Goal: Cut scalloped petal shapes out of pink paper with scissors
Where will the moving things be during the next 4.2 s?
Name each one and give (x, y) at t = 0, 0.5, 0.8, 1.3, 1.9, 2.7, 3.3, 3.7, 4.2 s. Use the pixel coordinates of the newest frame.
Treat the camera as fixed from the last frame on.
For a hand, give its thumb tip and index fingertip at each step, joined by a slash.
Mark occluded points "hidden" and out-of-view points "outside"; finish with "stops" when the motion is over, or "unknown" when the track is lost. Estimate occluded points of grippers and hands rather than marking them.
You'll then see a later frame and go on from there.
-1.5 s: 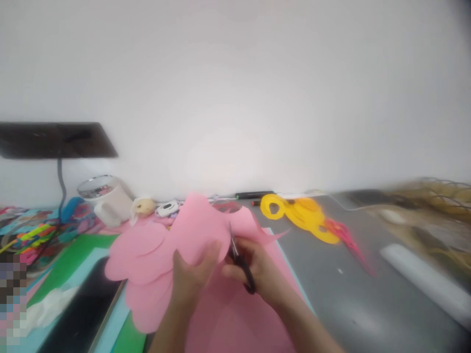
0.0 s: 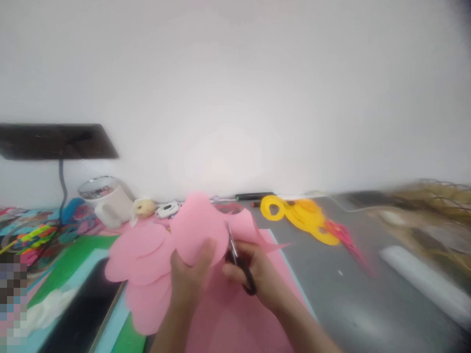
left hand: (212, 237)/(203, 237) (213, 239)/(199, 239) (213, 239)/(203, 238) (213, 238)/(207, 239) (216, 238)/(211, 238) (223, 243)/(218, 246) (213, 235)/(208, 239) stops
right hand: (218, 272)/(232, 270) (216, 274)/(226, 264) (217, 274)/(228, 266) (217, 272)/(232, 268) (216, 268)/(231, 267) (218, 260)/(227, 265) (215, 275)/(230, 268) stops

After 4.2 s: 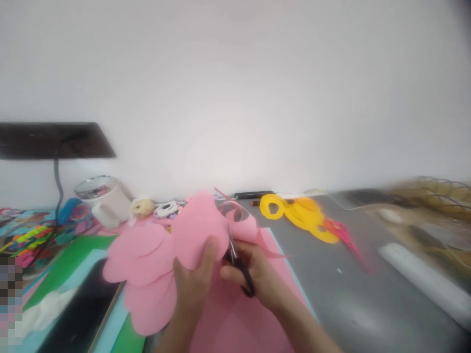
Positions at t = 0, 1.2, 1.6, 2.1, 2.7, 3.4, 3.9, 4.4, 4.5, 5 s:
right hand: (214, 275)/(232, 270) (214, 275)/(221, 269) (213, 274)/(219, 269) (213, 274)/(220, 270) (215, 274)/(223, 264) (216, 273)/(230, 269) (217, 273)/(226, 269) (211, 275)/(233, 269) stops

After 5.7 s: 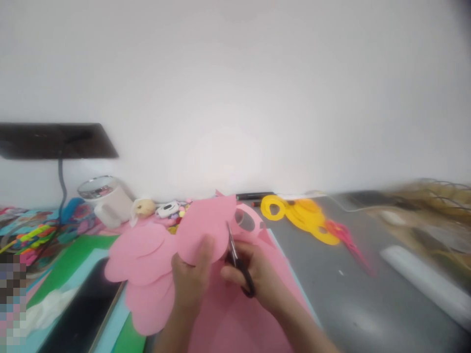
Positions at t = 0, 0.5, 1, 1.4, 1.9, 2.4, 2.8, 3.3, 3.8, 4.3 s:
left hand: (210, 235)/(208, 246) (214, 236)/(205, 244) (214, 237)/(202, 244) (213, 236)/(208, 244) (219, 237)/(212, 245) (216, 237)/(214, 242) (216, 238)/(210, 241) (216, 237)/(211, 245) (220, 240)/(215, 239) (218, 240)/(215, 246)
right hand: (227, 274)/(233, 274) (214, 273)/(235, 268) (228, 273)/(238, 272) (227, 273)/(238, 273) (214, 274)/(234, 270) stops

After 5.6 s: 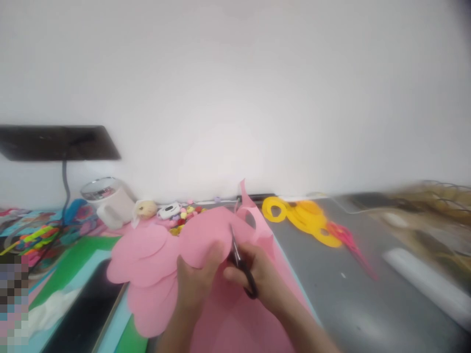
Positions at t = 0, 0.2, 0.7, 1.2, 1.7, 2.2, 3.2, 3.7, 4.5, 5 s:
left hand: (217, 241)/(213, 247) (217, 241)/(213, 245) (214, 239)/(212, 246) (218, 239)/(214, 241) (217, 240)/(213, 239) (218, 241)/(212, 246) (218, 241)/(212, 236) (215, 240)/(213, 247) (217, 240)/(214, 243) (215, 241)/(212, 249)
right hand: (215, 276)/(235, 269) (216, 276)/(236, 270) (215, 280)/(232, 274) (215, 279)/(239, 276) (216, 279)/(242, 278) (213, 279)/(237, 279) (215, 280)/(227, 270) (213, 279)/(234, 272) (214, 277)/(234, 263) (214, 279)/(233, 262)

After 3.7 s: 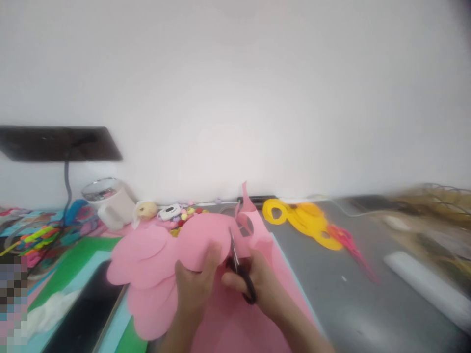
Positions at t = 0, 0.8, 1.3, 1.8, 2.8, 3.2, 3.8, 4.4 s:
left hand: (216, 242)/(214, 249) (218, 243)/(215, 245) (216, 243)/(213, 251) (217, 242)/(209, 246) (216, 241)/(209, 245) (216, 242)/(202, 242) (216, 241)/(213, 256) (216, 240)/(209, 241)
right hand: (214, 281)/(235, 274) (215, 279)/(235, 265) (216, 282)/(234, 264) (218, 279)/(228, 249) (217, 278)/(229, 248) (215, 278)/(229, 250) (215, 281)/(225, 251) (215, 278)/(228, 245)

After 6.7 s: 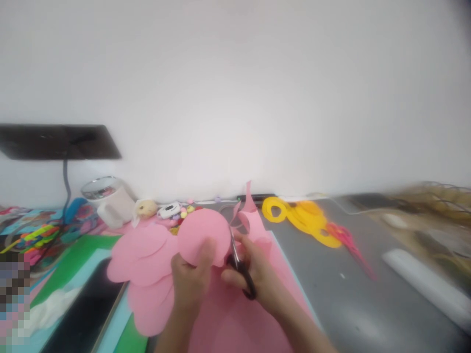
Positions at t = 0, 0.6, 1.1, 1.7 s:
left hand: (214, 240)/(212, 259) (215, 239)/(208, 245) (216, 240)/(208, 247) (215, 240)/(214, 251)

